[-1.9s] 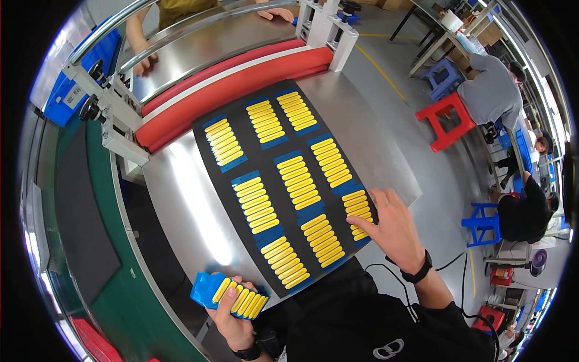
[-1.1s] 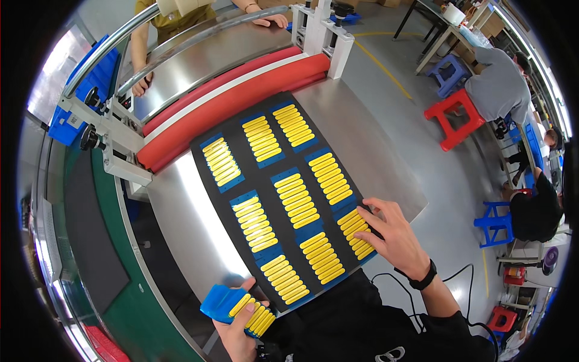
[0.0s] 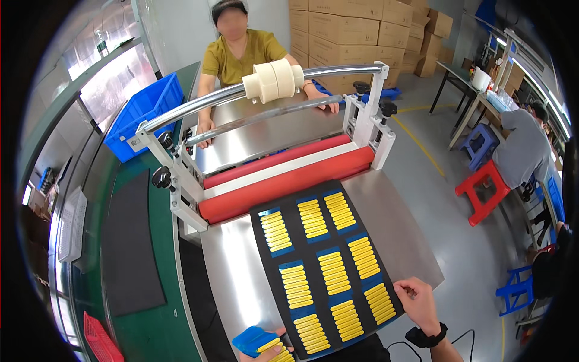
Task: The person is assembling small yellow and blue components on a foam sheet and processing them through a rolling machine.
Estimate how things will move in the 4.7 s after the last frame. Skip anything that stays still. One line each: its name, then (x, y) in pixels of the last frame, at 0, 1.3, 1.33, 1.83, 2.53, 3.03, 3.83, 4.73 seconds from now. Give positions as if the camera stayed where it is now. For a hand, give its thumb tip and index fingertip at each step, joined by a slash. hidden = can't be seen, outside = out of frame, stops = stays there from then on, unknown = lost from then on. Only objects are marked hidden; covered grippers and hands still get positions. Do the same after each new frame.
black foam sheet: (324, 270) (323, 268) (323, 268) (326, 270) (325, 268) (319, 248) (260, 125) (260, 125)
black foam sheet with notched corner: (131, 246) (131, 246) (131, 246) (131, 246) (131, 246) (131, 246) (131, 246) (110, 265)
stack of blue cards with yellow strips: (263, 346) (258, 348) (258, 348) (259, 351) (263, 344) (262, 328) (252, 340) outside
left hand: (278, 347)/(271, 337) (271, 349)/(273, 344) (271, 349)/(273, 344) (272, 349)/(273, 342) (273, 339)/(274, 333) (278, 323)/(269, 313) (261, 333)/(253, 322) outside
right hand: (398, 287)/(397, 286) (395, 290)/(395, 287) (395, 290)/(395, 288) (396, 292)/(396, 291) (391, 284)/(392, 280) (389, 265)/(388, 261) (360, 275)/(357, 266) (100, 309)/(117, 288)

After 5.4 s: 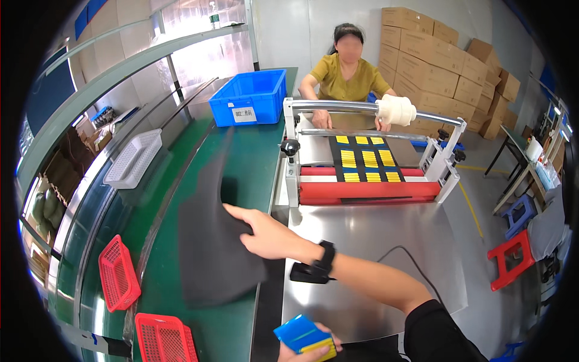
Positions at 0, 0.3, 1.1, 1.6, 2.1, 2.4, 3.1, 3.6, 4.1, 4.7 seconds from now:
black foam sheet with notched corner: (215, 231) (306, 259) (386, 247) (384, 243) stops
stack of blue cards with yellow strips: (306, 338) (296, 333) (335, 271) (343, 264) (345, 260) (365, 271) (346, 267) (337, 266) (336, 267) (336, 271)
blue card with yellow strips: hidden hidden hidden hidden hidden hidden hidden (378, 213) (384, 198) (397, 202)
left hand: (326, 348)/(322, 329) (329, 353)/(319, 329) (342, 264)/(330, 260) (352, 257)/(341, 253) (350, 253)/(340, 250) (374, 268)/(364, 264) (354, 268)/(346, 258) (345, 261)/(336, 255) (344, 263)/(338, 258) (340, 265)/(331, 263)
right hand: (248, 236)/(222, 204) (372, 275)/(351, 247) (420, 272)/(420, 252) (421, 261)/(420, 244) (430, 258)/(433, 244) (404, 271)/(403, 251) (367, 262)/(367, 255) (376, 209)/(373, 208) (384, 198)/(387, 198) (399, 199)/(409, 195)

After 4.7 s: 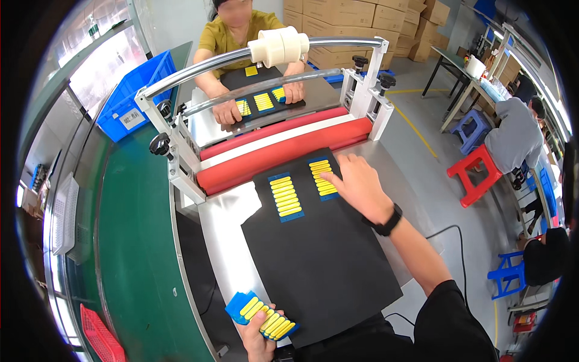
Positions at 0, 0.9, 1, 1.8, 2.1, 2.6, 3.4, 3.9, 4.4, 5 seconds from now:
stack of blue cards with yellow strips: (261, 316) (251, 318) (252, 319) (247, 316) (247, 314) (247, 312) (263, 324) (258, 328) (245, 322) (244, 325)
blue card with yellow strips: hidden hidden hidden (306, 257) (313, 245) stops
blue card with yellow strips: hidden hidden hidden (300, 230) (315, 228) (345, 221) stops
blue card with yellow strips: hidden hidden hidden hidden hidden hidden hidden hidden (319, 306) (306, 304)
left hand: (261, 309)/(252, 302) (265, 313)/(249, 299) (265, 313)/(248, 299) (249, 307)/(244, 301) (246, 305)/(240, 298) (244, 305)/(237, 296) (277, 327)/(263, 306) (274, 330)/(253, 309) (247, 321)/(234, 307) (245, 323)/(236, 310)
right hand: (324, 176)/(339, 164) (269, 309)/(267, 296) (269, 310)/(266, 297) (301, 241)/(309, 233) (316, 235)/(329, 227) (347, 226)/(362, 208) (292, 328)/(289, 309) (287, 323)/(285, 310) (305, 306)/(312, 299) (309, 313)/(312, 302)

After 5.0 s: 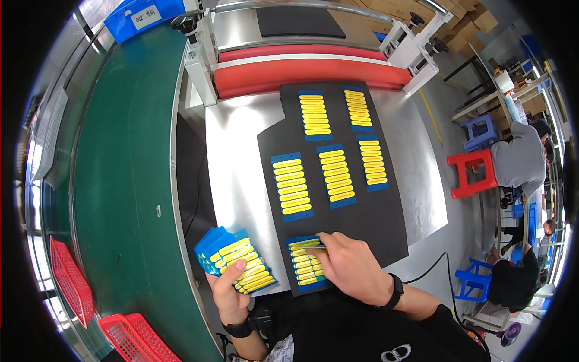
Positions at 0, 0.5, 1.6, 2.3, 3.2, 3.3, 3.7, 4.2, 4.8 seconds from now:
black foam sheet with notched corner: (335, 184) (335, 184) (335, 184) (329, 173) (308, 160) (291, 5) stops
stack of blue cards with yellow strips: (235, 261) (234, 261) (231, 257) (250, 261) (268, 307) (273, 311) (268, 306) stops
blue card with yellow strips: (310, 245) (345, 247) (353, 237) stops
blue card with yellow strips: (315, 243) (355, 235) (375, 224) (331, 15) stops
left hand: (238, 259)/(227, 241) (234, 258)/(227, 243) (226, 256)/(227, 237) (262, 251)/(246, 233) (283, 303)/(262, 281) (286, 306)/(265, 283) (283, 302)/(270, 279) stops
right hand: (316, 254)/(321, 241) (351, 236)/(360, 222) (389, 219)/(404, 209) (407, 217)/(408, 218) (409, 247)/(410, 245) stops

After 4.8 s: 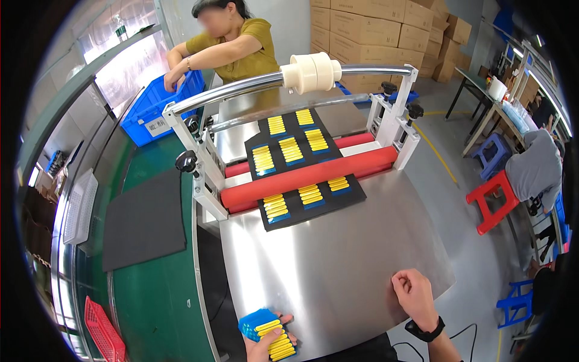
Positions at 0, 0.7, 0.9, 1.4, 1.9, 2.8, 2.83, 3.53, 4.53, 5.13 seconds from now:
black foam sheet: (145, 222) (145, 222) (145, 222) (145, 222) (145, 222) (140, 213) (138, 214) (325, 183) (260, 328) (300, 303)
stack of blue cards with yellow strips: (268, 334) (267, 331) (266, 330) (263, 331) (255, 325) (262, 323) (263, 323) (259, 325) hidden hidden
left hand: (278, 330)/(275, 318) (277, 330)/(277, 318) (277, 331)/(279, 322) (270, 329)/(275, 326) (260, 323)/(267, 321) (268, 322)/(274, 317) (268, 321)/(274, 316) (266, 322)/(269, 315) (247, 321)/(250, 312) (263, 302)/(267, 300)
right hand: (396, 280)/(398, 280) (395, 280)/(397, 280) (391, 286)/(393, 285) (316, 317)/(317, 311) (165, 250)/(164, 229) (147, 236)/(143, 230) (139, 237)/(135, 231) (448, 144)/(450, 102) outside (358, 270)/(362, 240)

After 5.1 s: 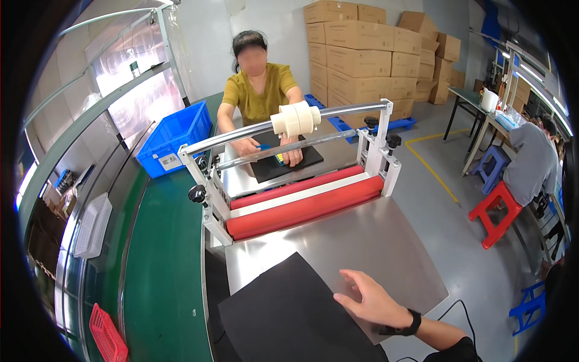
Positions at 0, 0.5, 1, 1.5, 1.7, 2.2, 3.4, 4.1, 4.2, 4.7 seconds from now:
black foam sheet: (294, 326) (317, 305) (317, 296) (318, 289) (319, 289) (313, 274) stops
stack of blue cards with yellow strips: hidden (244, 331) (251, 328) (254, 320) (256, 323) (286, 326) (263, 314) (252, 318) (250, 321) (242, 322)
left hand: (259, 322)/(263, 321) (248, 323)/(254, 322) (256, 321)/(263, 314) (262, 311)/(258, 306) (261, 313)/(258, 308) (290, 321)/(295, 315) (262, 317)/(255, 304) (257, 322)/(245, 309) (255, 324)/(242, 308) (245, 325)/(234, 312)
right hand: (338, 297)/(344, 271) (346, 267)/(348, 253) (347, 261)/(352, 248) (349, 252)/(354, 241) (352, 254)/(359, 240) (291, 332)/(295, 311) (278, 306)/(279, 300) (270, 313)/(274, 307) (267, 316)/(271, 310) (255, 321)/(257, 314)

